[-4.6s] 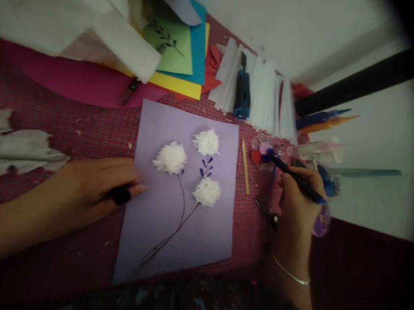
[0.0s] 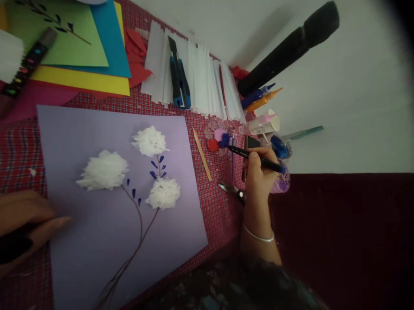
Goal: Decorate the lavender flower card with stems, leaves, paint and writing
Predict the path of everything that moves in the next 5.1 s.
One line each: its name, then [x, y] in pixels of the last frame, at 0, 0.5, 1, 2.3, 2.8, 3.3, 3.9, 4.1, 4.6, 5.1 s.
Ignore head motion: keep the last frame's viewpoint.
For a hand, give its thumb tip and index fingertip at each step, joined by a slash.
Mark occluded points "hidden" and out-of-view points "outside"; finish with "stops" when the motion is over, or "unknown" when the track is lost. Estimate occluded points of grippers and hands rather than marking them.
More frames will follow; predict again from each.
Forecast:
black brush pen with blue tip: [255, 158] [249, 155] hidden [257, 166] [247, 153] [229, 181] [195, 236] [199, 237] [188, 227] [161, 219]
black pen cap: hidden hidden [30, 240] hidden hidden [35, 233] [40, 230] [40, 229] [46, 231] [50, 233]

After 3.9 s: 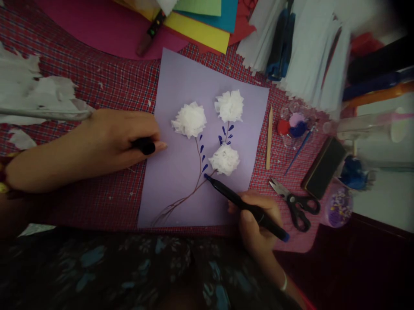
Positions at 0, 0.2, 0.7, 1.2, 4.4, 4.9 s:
black brush pen with blue tip: [246, 208] [250, 211] [254, 194] [231, 175] hidden [244, 181]
left hand: [162, 143]/[147, 151] [162, 142]/[147, 149] [159, 141]/[149, 150] [160, 143]/[150, 153] [156, 140]/[151, 153] [156, 141]/[157, 150]
right hand: [243, 212]/[243, 204] [250, 216]/[247, 207] [242, 198]/[245, 185] [221, 181]/[220, 167] unknown

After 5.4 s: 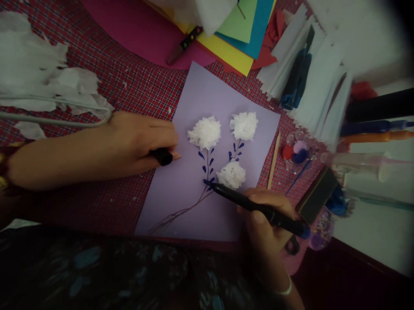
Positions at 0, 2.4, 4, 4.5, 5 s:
black brush pen with blue tip: [257, 208] [263, 216] [345, 190] [336, 186] [266, 225]
right hand: [252, 211]/[251, 203] [257, 218]/[251, 209] [346, 189]/[351, 189] [335, 188]/[340, 186] [250, 230]/[250, 217]

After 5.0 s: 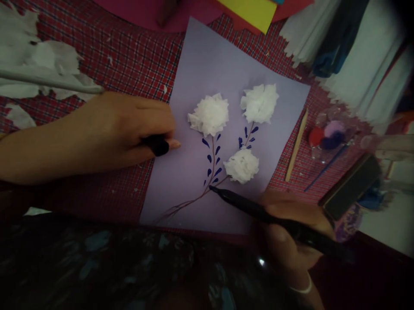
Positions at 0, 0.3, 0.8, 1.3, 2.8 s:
black brush pen with blue tip: [282, 224] [271, 217] [273, 219] [259, 225] [266, 206]
right hand: [261, 228]/[262, 214] [256, 217]/[260, 205] [259, 222]/[260, 209] [251, 226]/[246, 214] [271, 215]/[262, 199]

